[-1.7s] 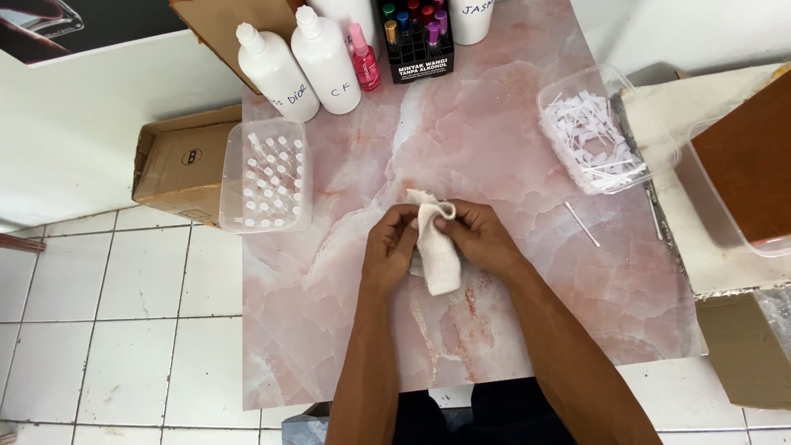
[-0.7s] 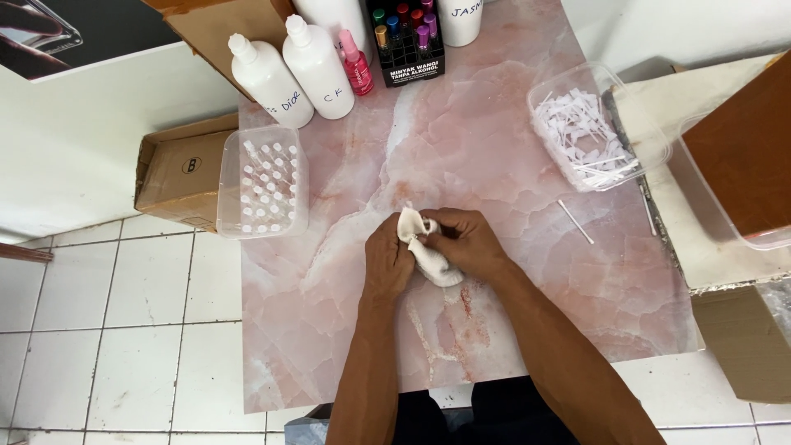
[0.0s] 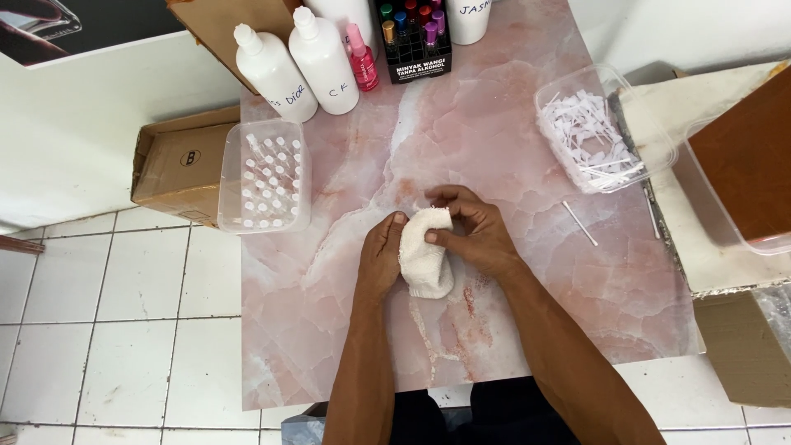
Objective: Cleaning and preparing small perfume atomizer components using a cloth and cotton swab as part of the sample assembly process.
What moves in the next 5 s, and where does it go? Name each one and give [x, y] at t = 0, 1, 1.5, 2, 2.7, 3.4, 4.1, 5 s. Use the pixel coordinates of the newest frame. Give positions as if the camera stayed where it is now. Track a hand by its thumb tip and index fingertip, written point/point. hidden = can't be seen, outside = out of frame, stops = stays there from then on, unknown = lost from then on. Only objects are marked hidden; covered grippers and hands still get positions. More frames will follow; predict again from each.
white cloth: [425, 255] [425, 201] [419, 234] [425, 237] [420, 213] [427, 213] [430, 210] [424, 222]
left hand: [396, 213]/[412, 242] [389, 207]/[403, 233] [403, 211]/[413, 233] [398, 212]/[415, 234] [414, 217]/[418, 220] [416, 227]/[411, 214] [423, 227]/[415, 211] [424, 224]/[413, 214]
right hand: [422, 238]/[431, 220] [438, 219]/[429, 227] [420, 236]/[416, 212] [424, 232]/[418, 225] [425, 220]/[415, 207] [433, 218]/[427, 214] [438, 217]/[433, 212] [428, 224]/[428, 216]

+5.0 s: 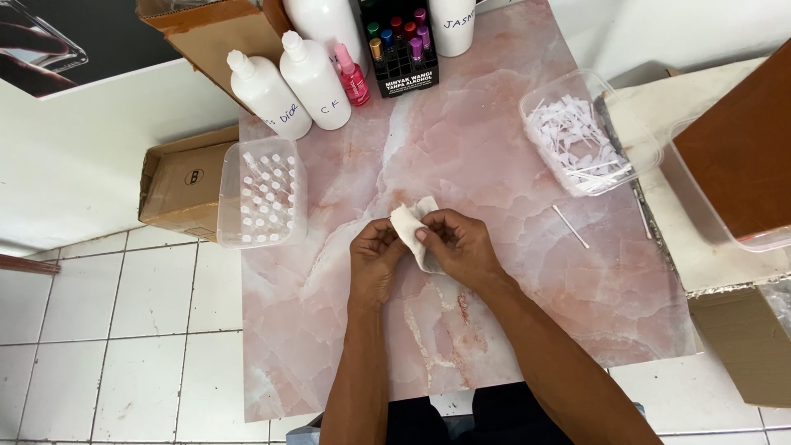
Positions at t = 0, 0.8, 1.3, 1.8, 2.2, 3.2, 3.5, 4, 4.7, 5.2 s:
white cloth: [415, 231] [416, 242] [413, 234] [413, 228] [417, 240] [419, 256] [407, 245] [420, 236] [419, 229] [421, 242]
right hand: [419, 233]/[419, 224] [419, 236]/[420, 232] [417, 238]/[410, 234] [415, 240]/[406, 227] [417, 246]/[409, 231] [409, 239]/[400, 226] [413, 242]/[405, 219] [418, 222]/[412, 241] [414, 235]/[412, 222] [411, 232]/[413, 242]

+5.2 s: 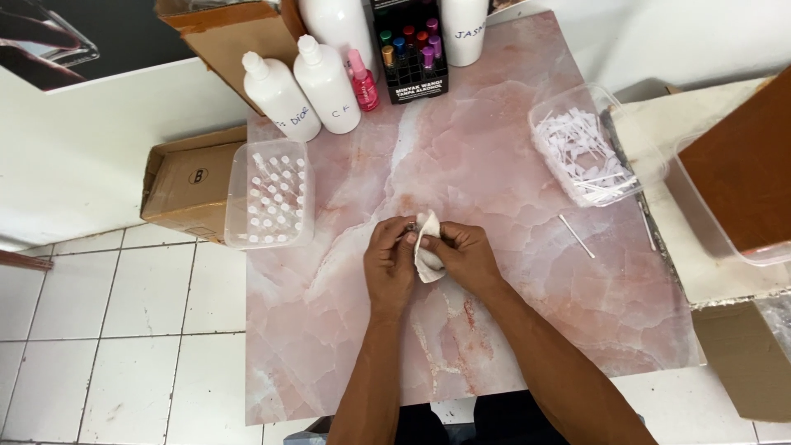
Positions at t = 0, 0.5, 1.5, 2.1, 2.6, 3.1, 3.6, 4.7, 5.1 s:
white cloth: [428, 247] [431, 244] [440, 303] [440, 303] [440, 303] [440, 303] [536, 319] [550, 244] [550, 244]
small clear glass vial: [412, 230] [410, 228] [407, 224] [432, 220] stops
white cotton swab: [576, 236] [576, 236] [576, 236] [576, 236] [576, 236] [576, 236] [576, 236] [478, 192] [461, 201]
left hand: [413, 231]/[414, 217] [430, 243]/[424, 232] [418, 227]/[406, 213] [439, 229]/[433, 209] [440, 234]/[429, 212] [439, 241]/[410, 220] [552, 247]/[550, 231] [401, 211]/[409, 197] [449, 236]/[427, 205]
right hand: [420, 237]/[421, 247] [430, 229]/[428, 233] [417, 257]/[415, 257] [445, 232]/[440, 215] [444, 237]/[442, 218] [460, 254]/[464, 237] [579, 251]/[592, 239] [490, 200]/[484, 203] [477, 202]/[477, 198]

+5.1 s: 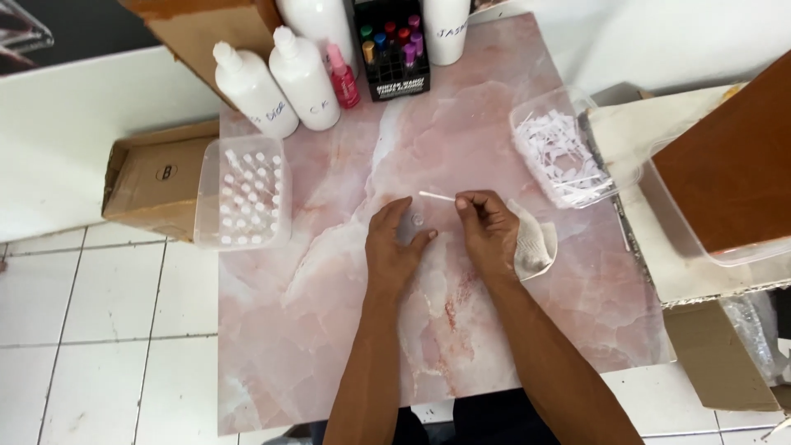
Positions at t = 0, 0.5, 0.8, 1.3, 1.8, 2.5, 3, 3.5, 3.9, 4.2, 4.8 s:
small clear glass vial: [418, 220] [412, 219] [409, 223] [406, 222] [394, 211] [413, 215] [406, 216] [405, 215] [406, 216] [405, 221] [397, 222]
white cotton swab: [444, 198] [438, 207] [438, 207] [433, 211] [416, 215] [422, 223] [419, 222] [419, 226] [420, 224] [419, 227] [412, 232]
left hand: [432, 234]/[409, 202] [414, 222]/[417, 204] [416, 225]/[412, 200] [418, 225]/[411, 199] [412, 219]/[390, 196] [419, 224]/[413, 200] [420, 223]/[397, 197] [416, 221]/[403, 205] [420, 224]/[409, 206] [420, 227]/[408, 207] [418, 226]/[402, 213]
right hand: [460, 200]/[459, 196] [460, 197]/[454, 200] [459, 197]/[454, 203] [455, 198]/[451, 206] [426, 223]/[423, 222] [430, 226]/[425, 223] [429, 224]/[418, 223] [423, 233]/[421, 225] [431, 226]/[424, 225] [428, 228]/[418, 231] [421, 238]/[415, 240]

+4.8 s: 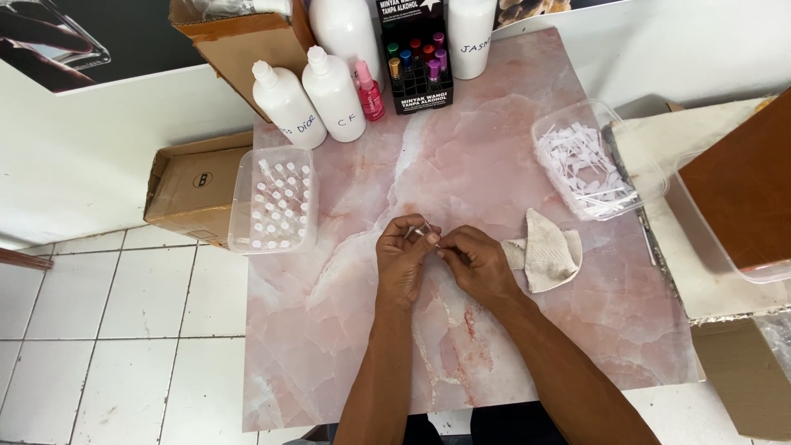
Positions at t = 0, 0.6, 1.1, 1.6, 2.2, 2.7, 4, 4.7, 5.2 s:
left hand: [438, 236]/[423, 222] [423, 228]/[425, 216] [423, 228]/[426, 216] [433, 231]/[425, 219] [418, 227]/[415, 218] [434, 234]/[414, 221] [431, 234]/[416, 220] [428, 236]/[414, 213] [435, 237]/[419, 216]

